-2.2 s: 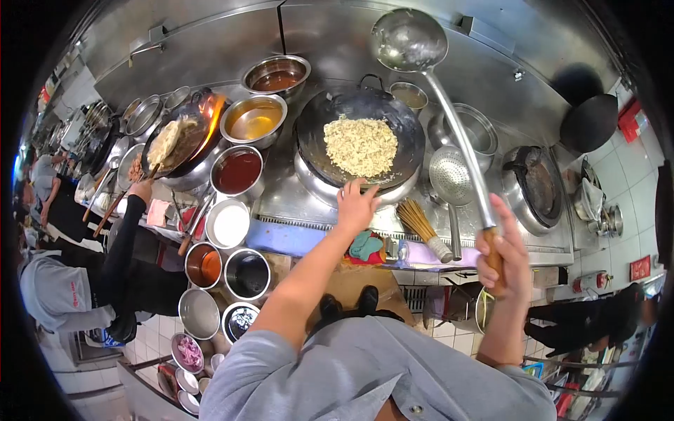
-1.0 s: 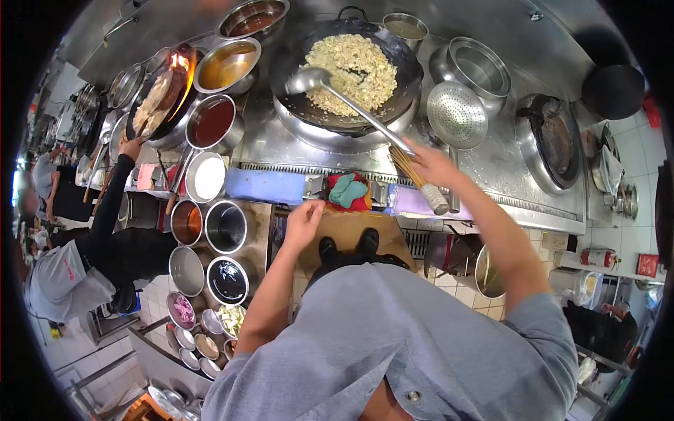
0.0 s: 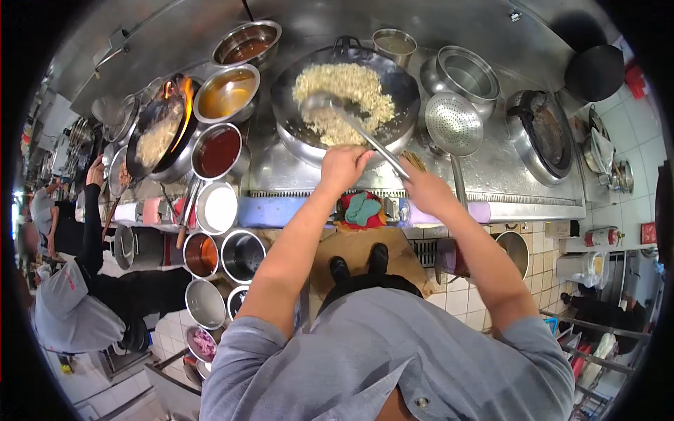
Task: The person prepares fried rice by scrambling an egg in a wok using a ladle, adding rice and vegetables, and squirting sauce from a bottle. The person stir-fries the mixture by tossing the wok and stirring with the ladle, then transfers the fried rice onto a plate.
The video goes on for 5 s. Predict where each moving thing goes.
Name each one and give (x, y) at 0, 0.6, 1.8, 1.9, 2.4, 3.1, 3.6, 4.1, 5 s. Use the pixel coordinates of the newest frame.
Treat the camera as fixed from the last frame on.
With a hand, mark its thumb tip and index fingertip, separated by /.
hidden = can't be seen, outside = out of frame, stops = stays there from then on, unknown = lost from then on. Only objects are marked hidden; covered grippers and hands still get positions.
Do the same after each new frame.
black wok: (345, 97) (345, 100) (344, 89) (346, 92) (346, 94) (347, 127) (342, 100) (349, 113) (346, 92)
long metal ladle with wooden grip: (363, 134) (398, 150) (424, 157) (417, 132) (401, 120) (452, 189) (411, 155) (383, 122) (368, 119)
egg fried rice: (345, 97) (339, 125) (336, 100) (337, 100) (338, 95) (339, 131) (335, 104) (332, 75) (329, 95)
left hand: (371, 153)/(364, 151) (386, 162)/(380, 163) (364, 152)/(356, 154) (361, 149)/(354, 152) (367, 152)/(360, 156) (389, 170)/(379, 172) (377, 164)/(369, 168) (383, 182)/(374, 184) (360, 151)/(352, 152)
right hand: (413, 180)/(407, 155) (467, 197)/(449, 170) (477, 212)/(473, 186) (456, 190)/(454, 167) (437, 162)/(434, 143) (522, 246)/(506, 210) (478, 211)/(463, 183) (438, 185)/(430, 158) (421, 153)/(414, 134)

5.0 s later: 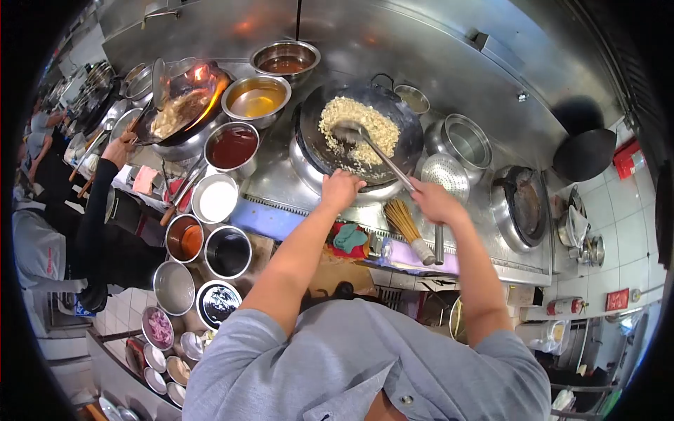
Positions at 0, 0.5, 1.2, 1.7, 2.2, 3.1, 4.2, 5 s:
black wok: (361, 132) (361, 132) (359, 133) (360, 133) (360, 131) (360, 134) (358, 162) (358, 165)
long metal ladle with wooden grip: (383, 158) (404, 179) (410, 175) (396, 159) (410, 166) (410, 185) (427, 225) (430, 223)
egg fried rice: (360, 128) (363, 127) (357, 134) (358, 137) (357, 135) (358, 126) (365, 139) (361, 154)
left hand: (364, 185)/(356, 185) (363, 184)/(357, 183) (364, 182)/(356, 182) (364, 182)/(355, 182) (362, 182)/(355, 182) (362, 182)/(353, 185) (384, 207)/(375, 208) (390, 214)/(377, 217)
right hand: (420, 195)/(417, 180) (440, 203)/(431, 188) (451, 201)/(442, 186) (434, 185)/(427, 172) (442, 193)/(438, 179) (426, 234)/(427, 214) (488, 293)/(480, 257) (485, 272)/(474, 243)

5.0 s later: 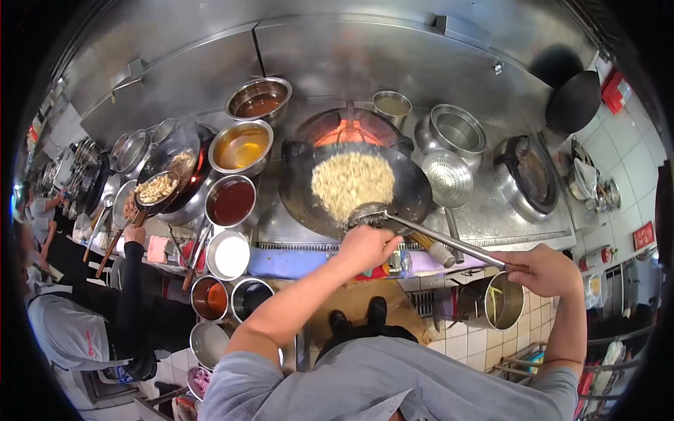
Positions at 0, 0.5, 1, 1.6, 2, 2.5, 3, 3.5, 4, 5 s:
black wok: (356, 189) (352, 162) stops
long metal ladle with wooden grip: (437, 237) (416, 172) (385, 184) (367, 186) (389, 156) (402, 99) (474, 138) (458, 115) (446, 139) (369, 182)
teal cloth: (367, 263) (367, 263) (379, 257) (327, 351) (321, 368) (326, 333) (332, 285) (340, 224) (339, 206) (350, 211)
egg fried rice: (353, 184) (347, 157) (357, 161) (354, 155) (360, 153) (350, 153) (350, 153) (350, 153) (348, 154) (361, 160)
left hand: (397, 234)/(385, 239) (387, 219)/(379, 222) (378, 268)/(365, 249) (337, 348)/(334, 349) (334, 370)/(331, 371) (337, 376)/(335, 378) (330, 366)/(328, 365) (321, 205)/(337, 218) (342, 200)/(342, 201) (352, 196)/(357, 204)
right hand: (502, 271)/(485, 245) (472, 237)/(466, 208) (413, 208)/(405, 198) (396, 222)/(390, 214) (420, 204)/(421, 195) (405, 100)/(409, 102) (465, 166)/(469, 165) (461, 96)/(465, 97) (449, 158)/(448, 152) (395, 212)/(394, 199)

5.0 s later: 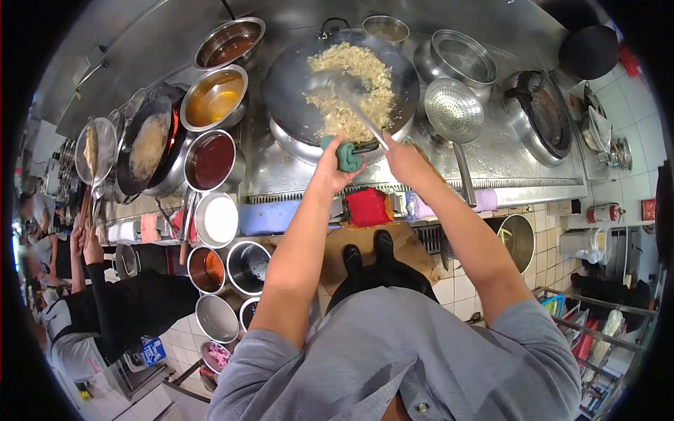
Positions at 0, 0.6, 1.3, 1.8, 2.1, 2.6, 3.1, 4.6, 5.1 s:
black wok: (340, 89) (339, 116) (347, 116) (347, 98) (343, 93) (367, 114) (351, 105) (343, 120) (476, 258)
long metal ladle with wooden grip: (363, 118) (422, 169) (420, 169) (421, 179) (395, 136) (426, 151) (429, 178) (379, 216) (472, 371)
teal cloth: (343, 155) (362, 174) (361, 178) (356, 172) (359, 165) (374, 203) (365, 171) (324, 203) (398, 325)
egg fried rice: (353, 92) (343, 135) (342, 124) (346, 112) (344, 106) (358, 89) (363, 113) (359, 137) (487, 293)
left hand: (345, 136)/(351, 143) (363, 164)/(365, 168) (362, 166)/(369, 168) (359, 164)/(364, 169) (364, 160)/(369, 162) (378, 191)/(375, 190) (366, 150)/(372, 154) (334, 193)/(334, 194) (409, 321)/(409, 322)
right hand: (397, 152)/(396, 136) (476, 214)/(465, 184) (473, 208)/(460, 179) (474, 223)/(464, 194) (447, 183)/(438, 156) (419, 179)/(423, 173) (447, 177)/(422, 177) (380, 243)/(376, 241) (453, 399)/(454, 384)

